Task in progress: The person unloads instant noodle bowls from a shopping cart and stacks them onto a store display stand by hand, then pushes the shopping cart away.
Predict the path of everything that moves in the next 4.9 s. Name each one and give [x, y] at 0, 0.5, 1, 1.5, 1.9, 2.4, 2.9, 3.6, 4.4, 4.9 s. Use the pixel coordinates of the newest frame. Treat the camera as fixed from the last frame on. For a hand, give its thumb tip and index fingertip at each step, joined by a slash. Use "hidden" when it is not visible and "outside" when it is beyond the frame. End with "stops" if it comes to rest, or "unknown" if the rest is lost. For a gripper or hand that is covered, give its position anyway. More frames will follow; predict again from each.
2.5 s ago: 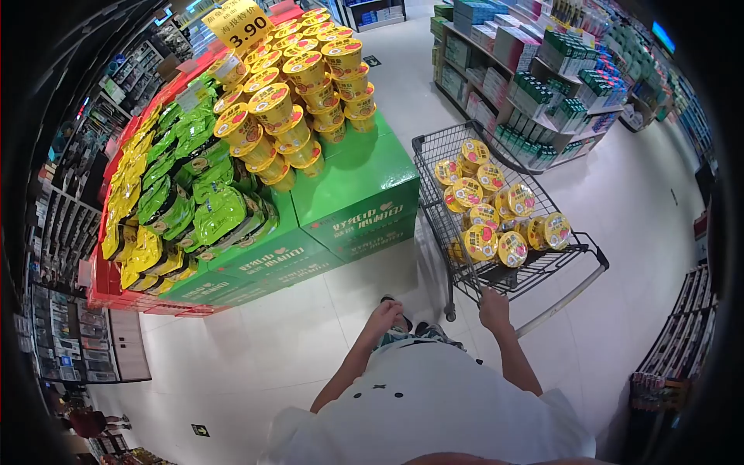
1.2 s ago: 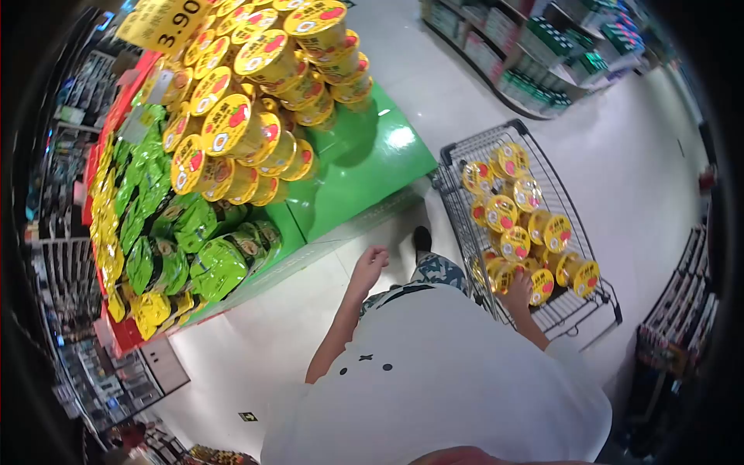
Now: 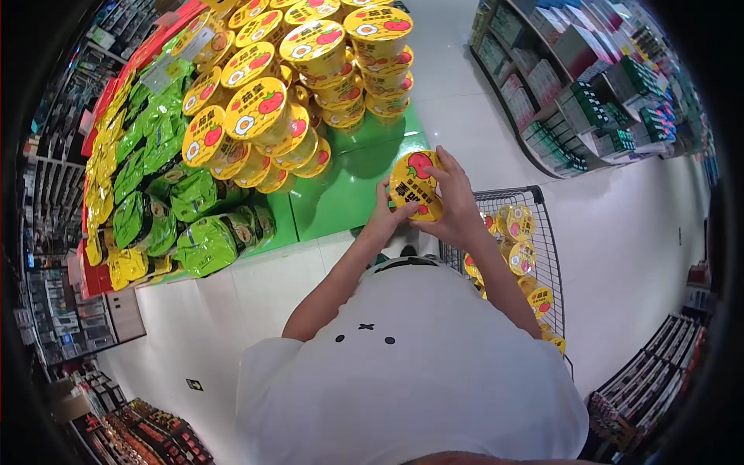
yellow instant noodle bowl: [418, 186] [383, 179] [367, 174] [357, 151] stops
yellow instant noodle bowl: [563, 343] [563, 343] [563, 343] [563, 343] [563, 343] [559, 345] [557, 340] [355, 146] [344, 132] [344, 132]
left hand: [418, 202]/[403, 180] [367, 177]/[360, 169] [359, 189]/[350, 191] [351, 168]/[347, 169] [362, 194]/[363, 199] [392, 199]/[394, 200] [397, 211]/[398, 215] [354, 154]/[337, 143] [345, 162]/[338, 159] [366, 185]/[359, 186]
right hand: [415, 221]/[428, 167] [449, 229]/[462, 196] [384, 183]/[392, 185] [372, 166]/[374, 167] [497, 270]/[500, 267] [540, 343]/[557, 353] [547, 345]/[567, 348] [358, 174]/[364, 131] [370, 176]/[372, 139] [530, 289]/[549, 295]

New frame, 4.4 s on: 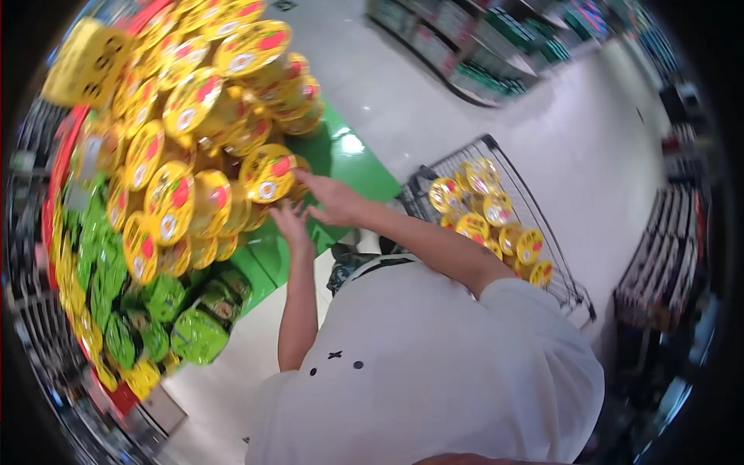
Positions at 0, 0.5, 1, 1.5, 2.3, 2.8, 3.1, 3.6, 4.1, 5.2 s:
yellow instant noodle bowl: [529, 245] [529, 241] [531, 231] [342, 143] [329, 147] stops
yellow instant noodle bowl: hidden [543, 273] [543, 273] [543, 273] [543, 273] [543, 273] [543, 273] [539, 270] [536, 266] [339, 144]
left hand: [283, 200]/[275, 198] [312, 215]/[307, 215] [329, 215]/[324, 211] [315, 225]/[313, 218] [301, 174]/[264, 151] [305, 179]/[273, 147] [317, 201]/[311, 195] [359, 227]/[357, 224] [375, 243]/[372, 239] [316, 176]/[329, 172]
right hand: [311, 208]/[297, 171] [515, 237]/[536, 235] [514, 237]/[538, 233] [337, 166]/[359, 131] [345, 144]/[358, 140] [351, 164]/[360, 158] [481, 226]/[485, 222] [526, 271]/[547, 274] [525, 268]/[548, 263] [366, 136]/[370, 143]

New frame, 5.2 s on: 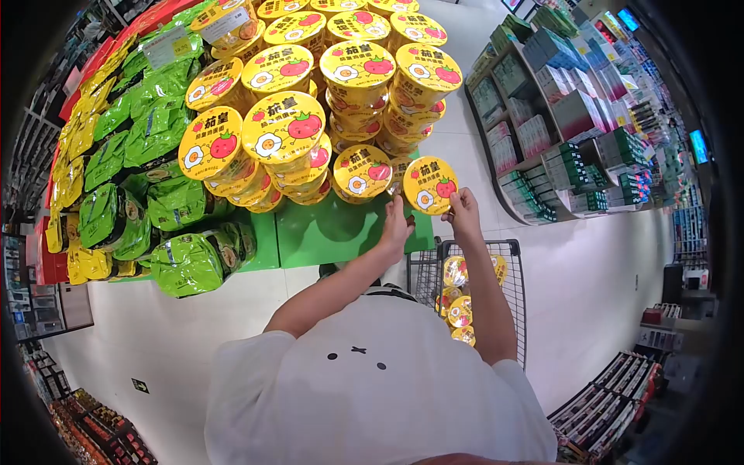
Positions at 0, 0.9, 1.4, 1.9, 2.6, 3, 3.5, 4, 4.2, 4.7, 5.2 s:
yellow instant noodle bowl: [430, 185] [419, 172] stops
yellow instant noodle bowl: [466, 311] [466, 311] [464, 308] [483, 276] [358, 149] [366, 151] stops
yellow instant noodle bowl: [464, 340] [464, 340] [464, 340] [464, 340] [464, 340] [464, 340] [464, 338] [472, 329] [490, 280] [428, 148] [434, 152]
left hand: [396, 196]/[402, 200] [397, 227]/[401, 232] [414, 247]/[412, 250] [391, 243]/[393, 245] [357, 242]/[361, 241] [372, 242]/[375, 244] [411, 256]/[411, 258] [401, 263]/[403, 266] [393, 265]/[396, 268] [371, 259]/[377, 259] [367, 254]/[373, 253]
right hand: [452, 191]/[451, 199] [447, 227]/[444, 233] [450, 308]/[475, 310] [469, 288]/[497, 271] [342, 176]/[365, 138] [440, 273]/[444, 272] [450, 338]/[469, 344] [464, 327]/[488, 331] [477, 287]/[503, 280] [406, 169]/[440, 135] [474, 239]/[474, 242]

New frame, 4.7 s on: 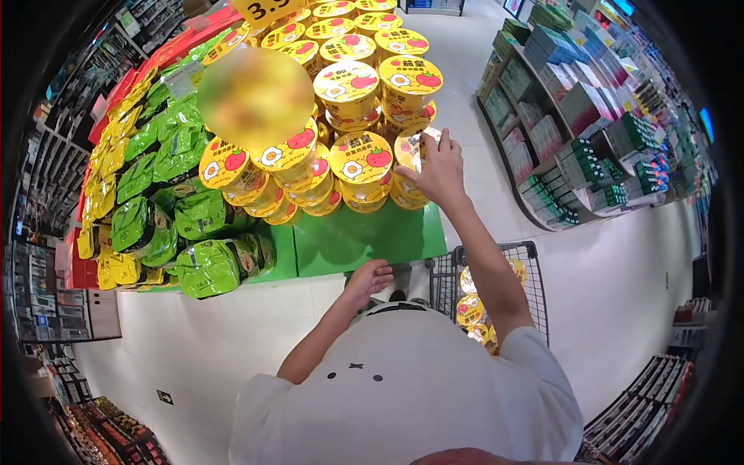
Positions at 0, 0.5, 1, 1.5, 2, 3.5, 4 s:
yellow instant noodle bowl: [496, 388] [495, 387] [495, 387] [523, 349] [433, 228] [357, 130] [354, 131]
left hand: [379, 262]/[386, 264] [376, 259]/[383, 259] [411, 255]/[414, 259] [433, 268]/[434, 269] [422, 249]/[404, 198] [371, 185]/[325, 171] [374, 262]/[372, 262]
right hand: [400, 172]/[429, 138] [479, 238]/[480, 241] [480, 384]/[506, 391] [506, 355]/[536, 350] [425, 269]/[460, 217] [358, 168]/[379, 135] [497, 324]/[505, 324]

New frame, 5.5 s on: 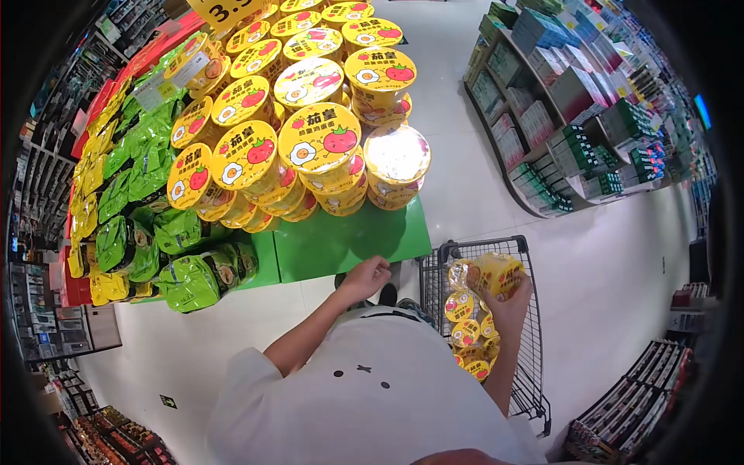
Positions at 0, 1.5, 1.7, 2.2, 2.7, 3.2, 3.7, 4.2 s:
yellow instant noodle bowl: [498, 277] [399, 124] stops
yellow instant noodle bowl: [503, 303] [503, 303] [503, 301] [502, 301] [433, 268] [275, 266] [266, 253] [264, 254]
left hand: [388, 275]/[386, 268] [375, 267]/[374, 263] [384, 274]/[383, 268] [380, 280]/[377, 274] [402, 279]/[397, 260] [271, 276]/[259, 271] [265, 268]/[263, 265] [263, 280]/[270, 282]
right hand: [485, 292]/[515, 273] [485, 317]/[504, 318] [485, 303]/[511, 301] [491, 306]/[516, 303] [415, 288]/[441, 264] [288, 276]/[291, 251] [279, 262]/[286, 249] [335, 287]/[334, 298]

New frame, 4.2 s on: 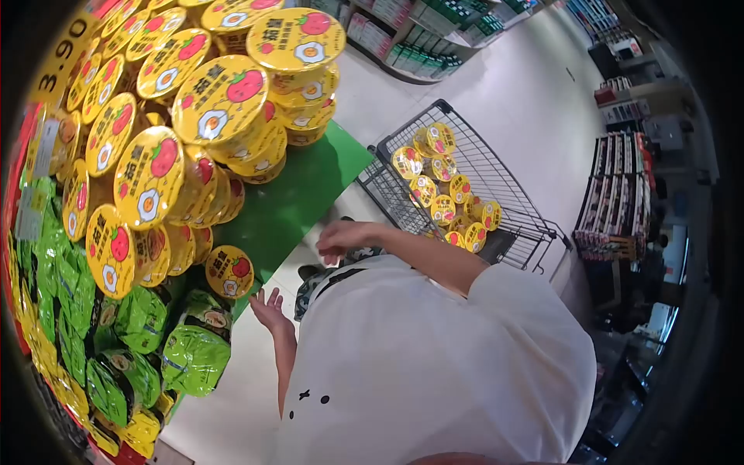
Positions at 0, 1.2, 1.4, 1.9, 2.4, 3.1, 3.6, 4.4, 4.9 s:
yellow instant noodle bowl: [439, 138] [454, 132] [425, 143] [261, 230] stops
yellow instant noodle bowl: [407, 162] [407, 162] [407, 162] [407, 162] [407, 162] [407, 162] [408, 158] [317, 183] [306, 182]
left hand: [247, 296]/[253, 293] [309, 270]/[304, 274] [270, 269]/[243, 280] [253, 267]/[214, 263] [260, 270]/[217, 265] [308, 241]/[306, 250] [325, 248]/[325, 255] [316, 196]/[309, 194] [304, 208]/[301, 205]
right hand: [317, 246]/[323, 257] [442, 144]/[464, 131] [421, 169]/[433, 137] [282, 250]/[253, 222] [283, 246]/[260, 222] [401, 175]/[418, 160] [397, 167]/[418, 153] [319, 197]/[323, 155] [328, 179]/[328, 178]

